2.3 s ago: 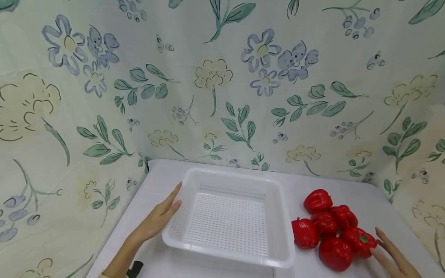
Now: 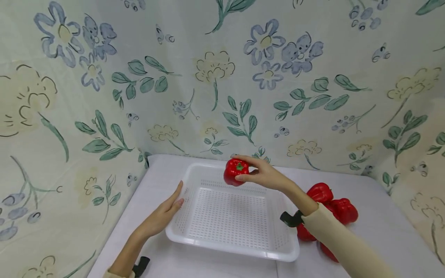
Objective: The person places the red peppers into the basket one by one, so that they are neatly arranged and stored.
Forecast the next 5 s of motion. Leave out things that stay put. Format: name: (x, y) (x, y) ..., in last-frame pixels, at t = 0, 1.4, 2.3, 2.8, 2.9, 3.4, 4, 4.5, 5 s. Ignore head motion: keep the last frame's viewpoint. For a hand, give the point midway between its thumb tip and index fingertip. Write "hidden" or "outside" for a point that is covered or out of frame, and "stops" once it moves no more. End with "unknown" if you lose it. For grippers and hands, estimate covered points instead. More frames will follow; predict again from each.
red bell pepper: (236, 171) (203, 189) stops
right hand: (240, 169) (203, 186) (255, 174) (339, 188) (344, 194) (350, 215) (359, 207) (356, 206) (353, 208)

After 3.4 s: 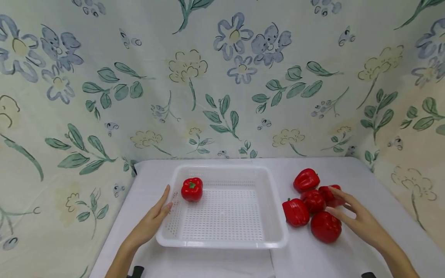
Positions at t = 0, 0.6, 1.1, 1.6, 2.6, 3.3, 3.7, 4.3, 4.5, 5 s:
red bell pepper: (331, 195) (331, 195) (331, 193) (331, 192) (324, 174) (272, 167) (254, 171) (244, 170) (244, 171) (238, 172)
right hand: (333, 198) (341, 189) (339, 188) (337, 190) (329, 173) (276, 166) (257, 172) (247, 165) (248, 165) (243, 166)

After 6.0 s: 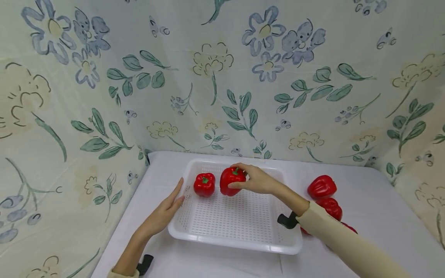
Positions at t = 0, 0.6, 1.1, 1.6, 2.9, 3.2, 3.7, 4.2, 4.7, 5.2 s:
right hand: (233, 178) (227, 183) (226, 183) (227, 184) (261, 170) (294, 173) (312, 198) (316, 210) (313, 213) (311, 212)

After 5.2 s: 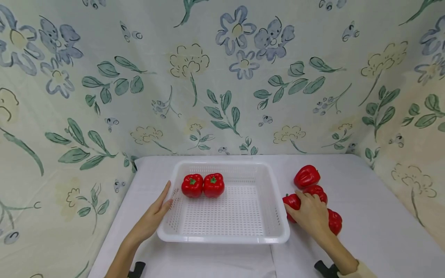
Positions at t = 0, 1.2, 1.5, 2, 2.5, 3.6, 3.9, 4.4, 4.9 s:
red bell pepper: (293, 206) (293, 204) (294, 203) (294, 196) (294, 179) (252, 176) (244, 179) (241, 179) (236, 179)
right hand: (296, 202) (295, 199) (296, 197) (298, 190) (301, 175) (260, 174) (252, 177) (247, 177) (243, 176)

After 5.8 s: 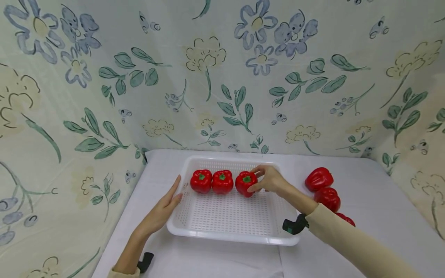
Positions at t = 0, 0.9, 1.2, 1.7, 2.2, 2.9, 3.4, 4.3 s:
right hand: (253, 181) (253, 181) (264, 174) (306, 171) (342, 177) (339, 171) (329, 171) (330, 172)

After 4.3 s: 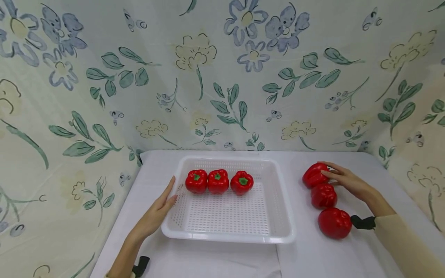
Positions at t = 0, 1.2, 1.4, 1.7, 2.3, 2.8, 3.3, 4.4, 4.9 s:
red bell pepper: (316, 175) (263, 157) (247, 161) (227, 167) (201, 193) (195, 200) (193, 206) (190, 209) (190, 212)
right hand: (327, 168) (271, 148) (254, 153) (230, 162) (204, 186) (199, 196) (197, 204) (197, 208) (202, 208)

